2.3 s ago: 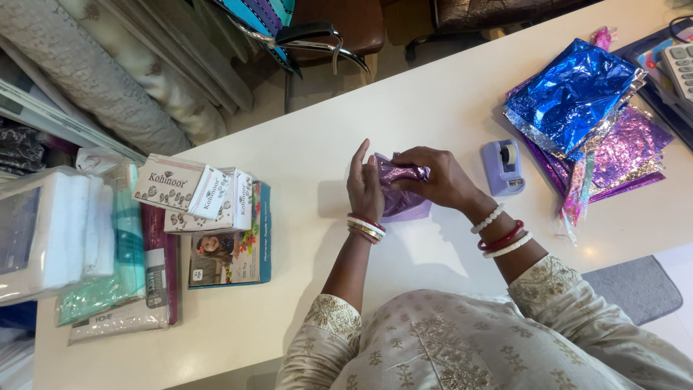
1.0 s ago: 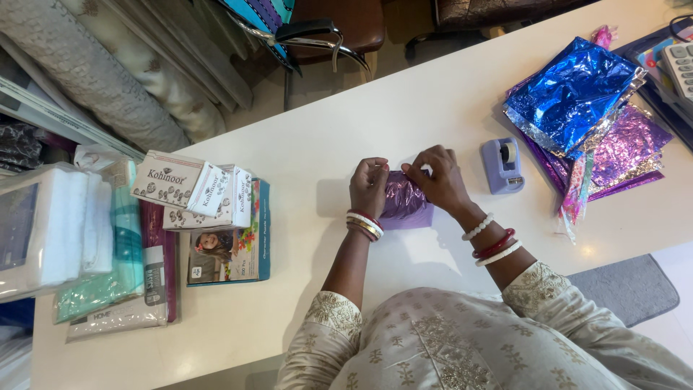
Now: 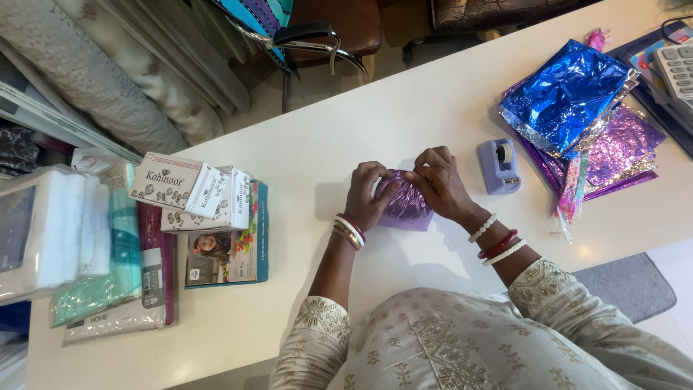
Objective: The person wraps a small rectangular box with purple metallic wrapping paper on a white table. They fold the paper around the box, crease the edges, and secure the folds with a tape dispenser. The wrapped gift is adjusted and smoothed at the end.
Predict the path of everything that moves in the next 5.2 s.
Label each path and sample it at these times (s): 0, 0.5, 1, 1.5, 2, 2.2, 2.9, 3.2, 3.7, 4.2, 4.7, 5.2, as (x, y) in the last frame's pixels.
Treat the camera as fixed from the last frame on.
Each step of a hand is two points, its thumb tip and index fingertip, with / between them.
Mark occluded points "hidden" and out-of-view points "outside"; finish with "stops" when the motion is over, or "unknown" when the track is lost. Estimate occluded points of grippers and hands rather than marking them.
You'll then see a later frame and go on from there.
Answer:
left hand: (399, 185)/(389, 176) (397, 187)/(387, 186) (397, 197)/(387, 197) (392, 192)/(387, 190) (394, 192)/(388, 194) (395, 193)/(390, 195) (394, 208)/(389, 198) (402, 203)/(391, 208) (393, 201)/(379, 212) (390, 196)/(380, 209) (405, 205)/(395, 201) (395, 199)/(381, 206)
right hand: (407, 176)/(415, 179) (406, 199)/(420, 187) (411, 196)/(430, 190) (417, 190)/(432, 194) (410, 202)/(411, 194) (407, 192)/(413, 189) (408, 195)/(422, 195) (408, 199)/(421, 198) (414, 195)/(434, 195) (413, 198)/(429, 201) (412, 202)/(413, 194) (407, 202)/(413, 199)

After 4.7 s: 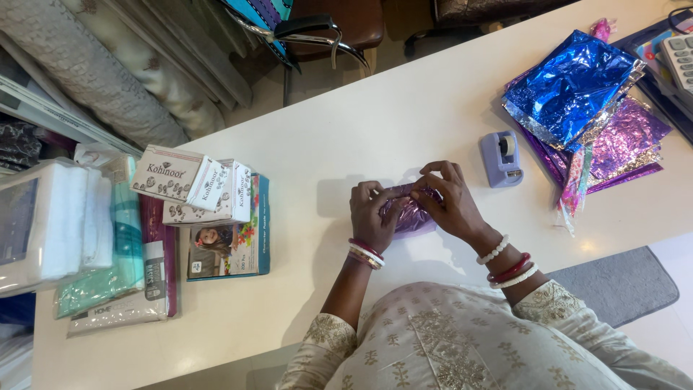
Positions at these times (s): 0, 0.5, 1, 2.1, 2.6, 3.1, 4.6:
small box wrapped in purple metallic paper: (408, 209) (405, 208) (408, 208) (412, 206) (413, 211) (411, 205) (401, 170)
left hand: (408, 200)/(398, 195) (398, 193)/(383, 200) (394, 195)/(385, 204) (386, 197)/(382, 203) (387, 203)/(380, 206) (425, 226)/(404, 193) (409, 189)/(392, 154)
right hand: (415, 196)/(415, 189) (410, 196)/(416, 193) (412, 199)/(427, 196) (423, 191)/(432, 196) (426, 198)/(433, 199) (423, 192)/(429, 191) (525, 165)/(520, 171)

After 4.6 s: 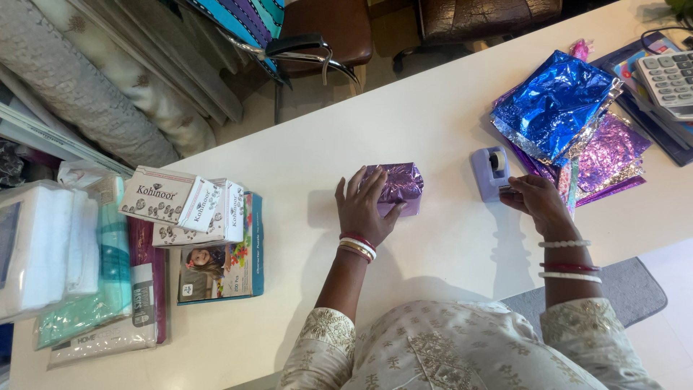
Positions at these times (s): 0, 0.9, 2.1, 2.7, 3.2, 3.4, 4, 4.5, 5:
right hand: (513, 180)/(508, 186) (500, 208)/(500, 210) (412, 179)/(412, 181) (419, 176)/(413, 171) (411, 173)/(409, 173) (409, 170)/(408, 172) (406, 176)/(410, 176) (404, 178)/(428, 160) (407, 153)/(422, 160)

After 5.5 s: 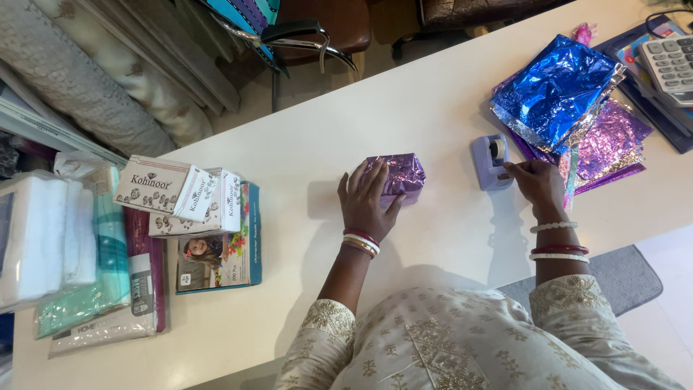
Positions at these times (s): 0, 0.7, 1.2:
right hand: (507, 167)/(515, 175) (515, 176)/(512, 181) (508, 186)/(507, 190)

